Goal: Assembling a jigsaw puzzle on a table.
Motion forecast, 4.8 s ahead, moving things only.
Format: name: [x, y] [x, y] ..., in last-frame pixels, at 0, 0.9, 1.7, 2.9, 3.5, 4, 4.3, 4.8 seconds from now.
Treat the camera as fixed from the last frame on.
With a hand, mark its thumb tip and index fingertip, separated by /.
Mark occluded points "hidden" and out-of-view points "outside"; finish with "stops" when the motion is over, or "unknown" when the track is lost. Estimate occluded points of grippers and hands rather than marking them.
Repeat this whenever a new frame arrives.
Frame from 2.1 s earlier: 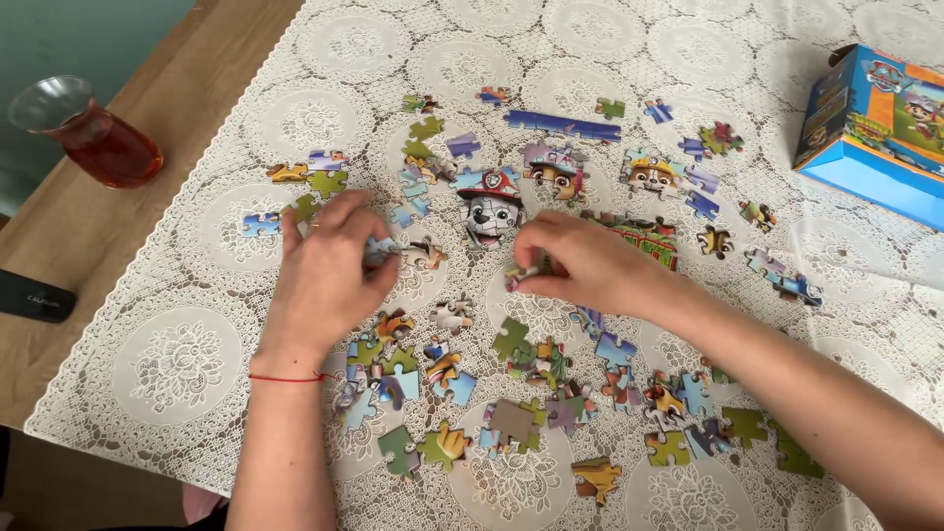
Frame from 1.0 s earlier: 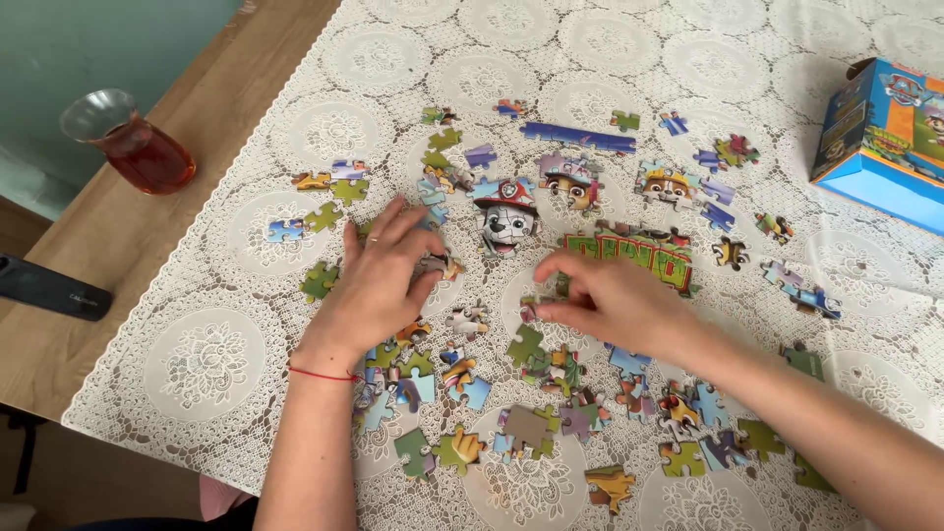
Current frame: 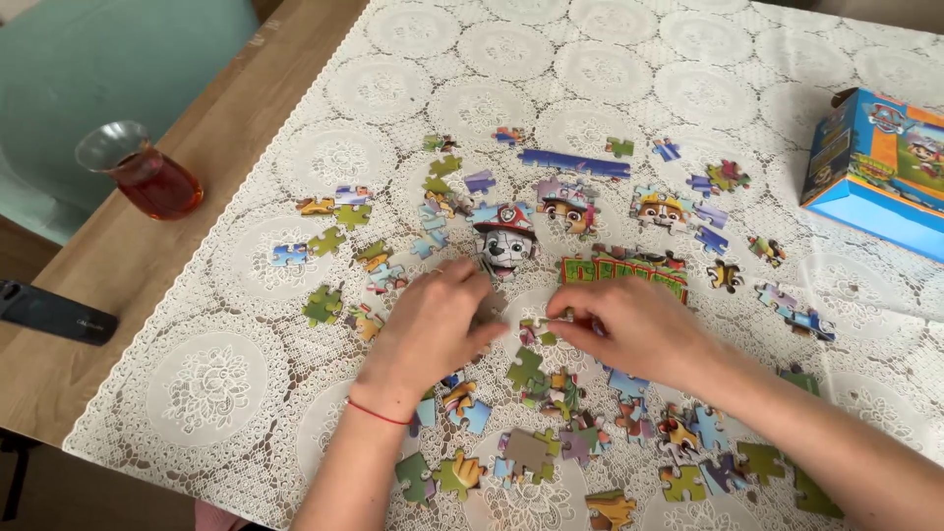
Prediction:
puppy mouth puzzle piece: hidden [562, 268] hidden hidden hidden hidden hidden [555, 216]
dalmatian face puzzle section: [506, 239] hidden hidden hidden hidden [513, 227] [507, 226] [490, 221]
left hand: [496, 329]/[483, 301] [533, 274]/[574, 231] [531, 230]/[543, 178] [539, 239]/[534, 230] [517, 247]/[534, 187] [517, 246]/[515, 189] [507, 244]/[508, 190] [489, 244]/[500, 184]
right hand: [554, 331]/[553, 317] [588, 289]/[577, 282] [571, 229]/[565, 227] [572, 243]/[561, 211] [577, 253]/[559, 195] [573, 260]/[556, 199] [577, 253]/[562, 192] [652, 192]/[641, 171]

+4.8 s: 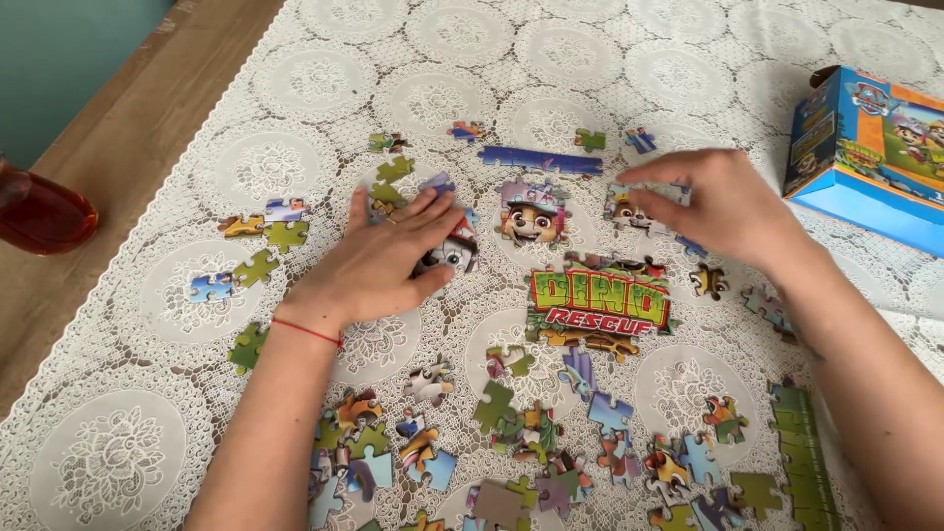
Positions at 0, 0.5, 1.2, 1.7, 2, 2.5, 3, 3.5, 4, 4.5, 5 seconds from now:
Dino Rescue logo puzzle section: [597, 304] [597, 304] [589, 317] [566, 376] [566, 381] [569, 368] stops
yellow and white puzzle piece: hidden hidden hidden hidden hidden hidden hidden hidden [700, 458] [718, 382] [671, 266]
bunch of loose puzzle pieces: [538, 459] [538, 459] [538, 459] [538, 459] [538, 459] [531, 477] [516, 482] [492, 479] [492, 479] [492, 479] hidden
left hand: [452, 274]/[463, 203] [556, 340]/[543, 266] [550, 358]/[527, 278] [518, 432]/[510, 339] [504, 442]/[497, 334] outside/[546, 493] [569, 530]/[579, 457] outside/[635, 466] [600, 477]/[588, 429] [680, 491]/[673, 422] [660, 262]/[666, 230]
right hand: [632, 207]/[619, 182] [651, 306]/[619, 239] [642, 332]/[627, 272] [624, 418]/[602, 342] [625, 418]/[601, 334] outside/[576, 512] outside/[664, 455] outside/[678, 467] [698, 494]/[686, 436] [705, 412]/[686, 349] [763, 294]/[758, 225]

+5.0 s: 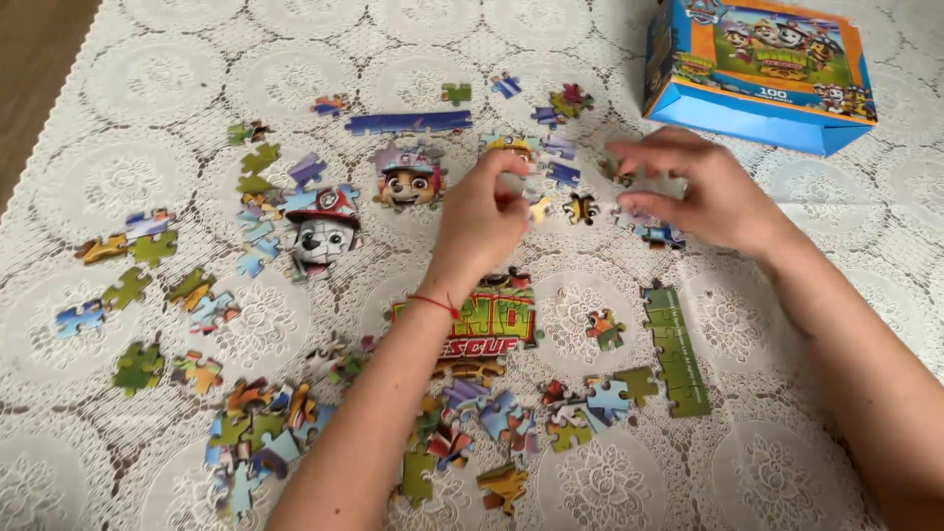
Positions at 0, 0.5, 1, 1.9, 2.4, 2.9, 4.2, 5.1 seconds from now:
yellow and white puzzle piece: [538, 208] [573, 209] [575, 209] [579, 207] [581, 205] [577, 210] [568, 207] [555, 224]
left hand: [528, 205]/[527, 175] [560, 198]/[557, 198] [561, 211]/[552, 201] [581, 232]/[572, 227] [580, 261]/[570, 221] [556, 249]/[562, 233] [554, 243]/[564, 210] [508, 467]/[497, 387]
right hand: [616, 218]/[602, 155] [611, 210]/[609, 196] [604, 205]/[602, 192] [679, 156]/[678, 149] [614, 221]/[591, 204] [613, 239]/[580, 230] [589, 219]/[586, 207] [581, 440]/[541, 389]

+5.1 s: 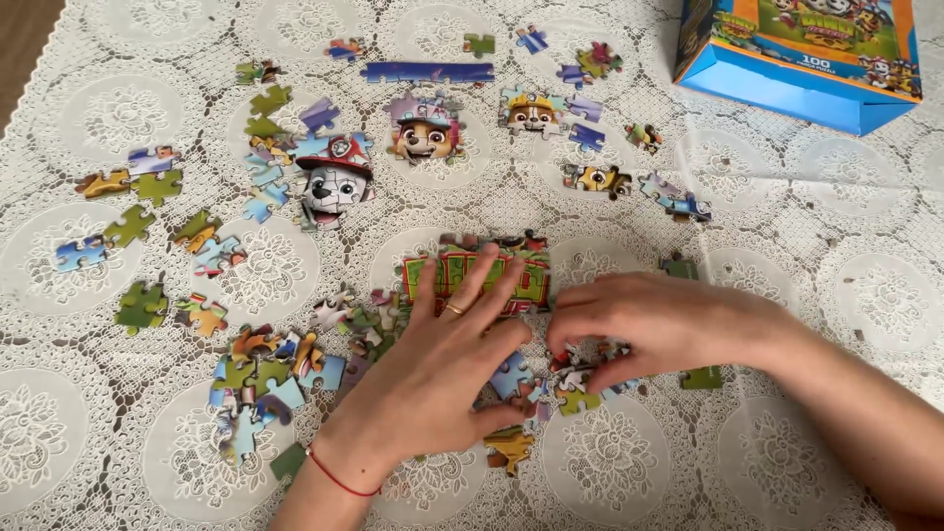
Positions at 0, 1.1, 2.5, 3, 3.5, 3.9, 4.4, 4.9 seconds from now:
white, grey and red puzzle piece: [578, 358] [556, 376] [280, 205] [274, 214] [263, 219] [319, 206] [347, 160] [349, 225]
left hand: [520, 425]/[514, 346] [502, 323]/[510, 313] [264, 189]/[273, 183] [260, 201]/[267, 193] [245, 209]/[254, 200] [300, 211]/[305, 203] [299, 211]/[300, 188] [308, 243]/[310, 227]
right hand: [595, 405]/[557, 353] [575, 399]/[551, 361] [372, 193]/[365, 188] [363, 208]/[353, 199] [368, 211]/[358, 202] [358, 211]/[346, 198] [358, 160]/[355, 153] [365, 222]/[365, 205]

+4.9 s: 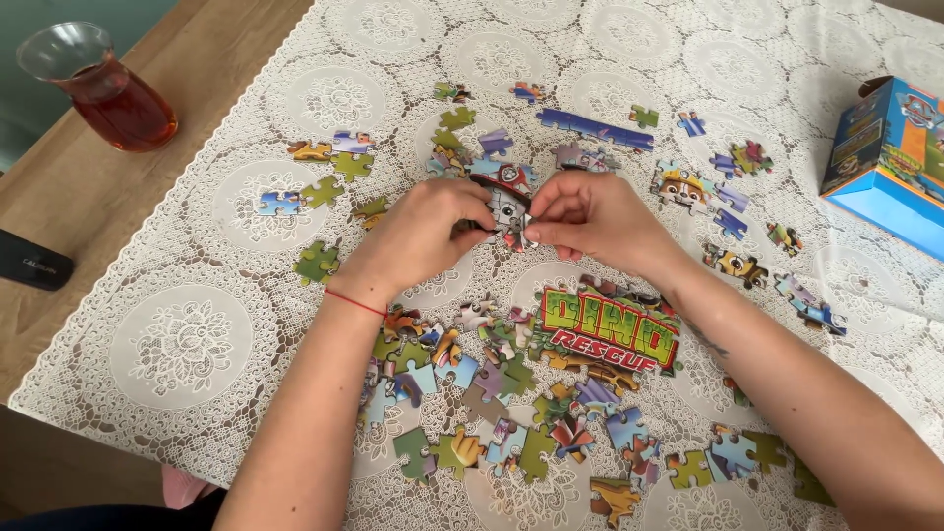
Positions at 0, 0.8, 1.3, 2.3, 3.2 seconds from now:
left hand: [483, 240]/[489, 227] [480, 239]/[489, 226] [480, 237]/[489, 226] [479, 242]/[485, 238] [469, 257]/[499, 233]
right hand: [533, 234]/[533, 219] [522, 243]/[524, 207] [522, 254]/[515, 236] [538, 261]/[513, 240] [558, 259]/[524, 240]

